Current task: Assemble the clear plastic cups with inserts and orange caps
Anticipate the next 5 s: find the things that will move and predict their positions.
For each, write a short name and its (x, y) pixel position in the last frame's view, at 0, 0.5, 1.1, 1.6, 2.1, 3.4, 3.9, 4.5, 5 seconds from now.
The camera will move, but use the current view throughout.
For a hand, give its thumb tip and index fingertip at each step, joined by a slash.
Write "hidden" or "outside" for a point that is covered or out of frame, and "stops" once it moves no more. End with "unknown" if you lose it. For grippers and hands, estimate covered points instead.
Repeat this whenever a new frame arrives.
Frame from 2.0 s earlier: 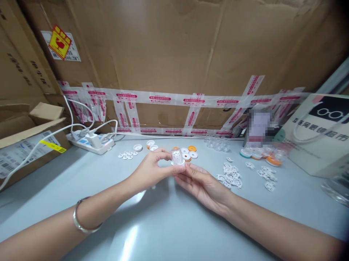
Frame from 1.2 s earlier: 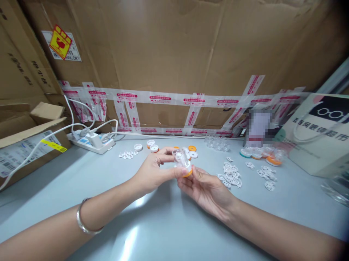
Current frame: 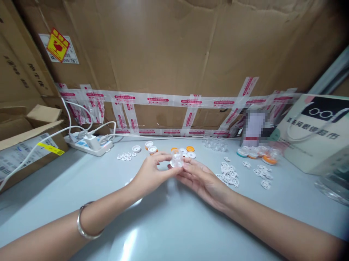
clear plastic cup with insert and orange cap: (177, 159) (219, 133) (237, 150) (236, 150) stops
white round plastic disc: (185, 156) (185, 156) (185, 156) (185, 156) (185, 156) (185, 156) (185, 153) (182, 182) (180, 175)
left hand: (181, 167)/(183, 161) (180, 172)/(182, 162) (178, 171)/(183, 170) (158, 143)/(160, 146) (129, 156)/(129, 155) (181, 184)/(185, 181) (167, 184)/(174, 182) stops
right hand: (183, 166)/(179, 160) (213, 137)/(217, 131) (237, 152)/(234, 148) (237, 150)/(236, 144) (230, 140)/(231, 133) (189, 160)/(188, 153) (185, 158)/(185, 152) (183, 191)/(181, 181) (180, 183)/(178, 176)

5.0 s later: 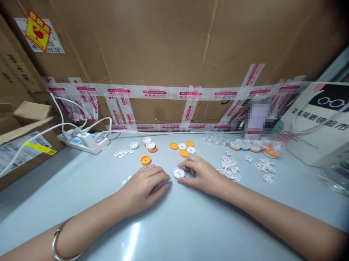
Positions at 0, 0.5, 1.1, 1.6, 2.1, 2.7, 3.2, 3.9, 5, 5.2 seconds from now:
tiny white gear: hidden hidden hidden hidden (123, 168) (179, 171) (179, 171) hidden hidden hidden
left hand: (166, 184)/(172, 181) (169, 190)/(181, 181) (94, 167)/(94, 172) (101, 177)/(102, 180) (126, 169)/(130, 173) (178, 170)/(176, 173) (174, 173)/(178, 174) (169, 177)/(180, 172) (170, 179)/(179, 175) (170, 181)/(178, 177)

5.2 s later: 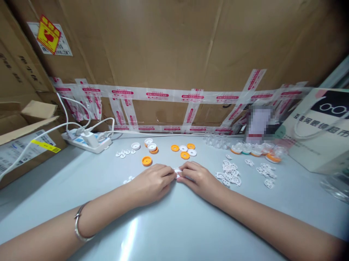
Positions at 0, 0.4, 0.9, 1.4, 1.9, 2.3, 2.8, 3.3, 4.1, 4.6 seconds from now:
tiny white gear: hidden hidden hidden (133, 181) (138, 169) (173, 169) (180, 173) hidden hidden hidden
tiny white gear: hidden hidden hidden hidden hidden hidden hidden hidden (126, 181) (127, 166)
left hand: (170, 182)/(178, 179) (150, 159)/(157, 157) (133, 178)/(136, 179) (131, 179)/(135, 179) (131, 171)/(138, 176) (168, 169)/(175, 169) (174, 173)/(181, 174) (167, 168)/(174, 168) (121, 180)/(126, 178) (132, 168)/(136, 171)
right hand: (178, 179)/(179, 180) (180, 176)/(179, 172) (181, 177)/(178, 170) (183, 177)/(177, 168) (183, 177)/(178, 167) (181, 179)/(177, 167) (180, 180)/(177, 167) (180, 179)/(177, 168) (179, 179)/(178, 169) (192, 162)/(191, 161)

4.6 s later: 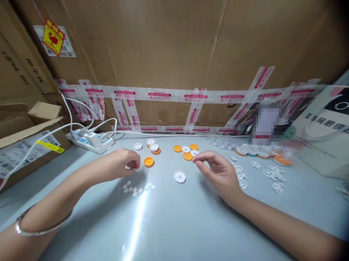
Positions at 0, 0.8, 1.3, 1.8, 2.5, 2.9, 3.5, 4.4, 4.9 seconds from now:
orange round cap: (149, 162) (149, 162) (149, 162) (149, 162) (149, 162) (149, 162) (149, 162) (174, 165) (180, 164)
tiny white gear: (128, 167) (182, 172) (183, 172) (182, 173) (180, 173) (181, 173) hidden hidden hidden
left hand: (133, 169)/(137, 173) (172, 189)/(181, 181) (176, 206)/(183, 183) (175, 203)/(181, 183) (174, 201)/(182, 184) (173, 200)/(181, 182) (148, 155)/(149, 151) (172, 160)/(171, 163) (182, 162)/(178, 165)
right hand: (195, 165)/(194, 164) (185, 171)/(185, 170) (183, 173)/(183, 174) (181, 174)/(182, 176) (181, 172)/(183, 172) (181, 173)/(182, 174) (188, 160)/(190, 163) (185, 165)/(178, 160) (183, 163)/(184, 165)

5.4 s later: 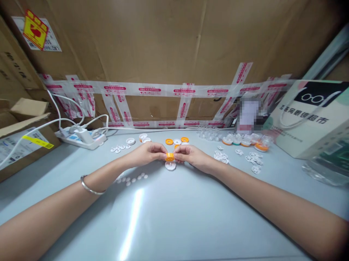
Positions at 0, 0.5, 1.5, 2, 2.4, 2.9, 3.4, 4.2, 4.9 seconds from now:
left hand: (169, 156)/(168, 158) (169, 156)/(168, 159) (166, 154)/(166, 156) (166, 152)/(166, 155) (165, 154)/(167, 156) (165, 158)/(168, 160) (162, 158)/(167, 162) (168, 160)/(171, 158) (165, 164)/(172, 159)
right hand: (172, 155)/(174, 158) (171, 156)/(173, 158) (172, 173)/(174, 159) (169, 164)/(172, 159) (168, 163)/(174, 161) (168, 163)/(174, 161) (170, 163)/(174, 161) (170, 163)/(173, 160) (199, 137)/(199, 139)

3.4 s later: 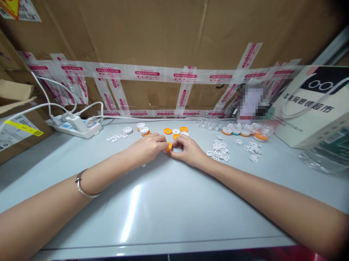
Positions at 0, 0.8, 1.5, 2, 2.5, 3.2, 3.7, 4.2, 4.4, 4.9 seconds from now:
white plastic stem insert: (238, 141) (238, 141) (238, 141) (238, 141) (202, 112) (170, 121) (166, 119) (177, 134) (185, 142) (183, 141)
white lattice basket insert: (219, 138) (219, 138) (219, 138) (219, 138) hidden hidden (218, 136) (202, 123) (197, 127) (184, 130)
left hand: (161, 146)/(165, 151) (166, 148)/(170, 146) (164, 152)/(171, 147) (163, 157)/(174, 147) (172, 145)/(177, 125) (169, 135)/(174, 110) (165, 130)/(170, 112) (174, 145)/(184, 125) (182, 156)/(193, 134) (183, 152)/(193, 132)
right hand: (169, 152)/(173, 150) (168, 152)/(172, 149) (199, 125)/(200, 127) (237, 142)/(238, 140) (204, 112)/(203, 109) (181, 112)/(179, 111) (221, 138)/(217, 137) (208, 122)/(201, 119) (204, 125)/(198, 122) (188, 129)/(186, 126)

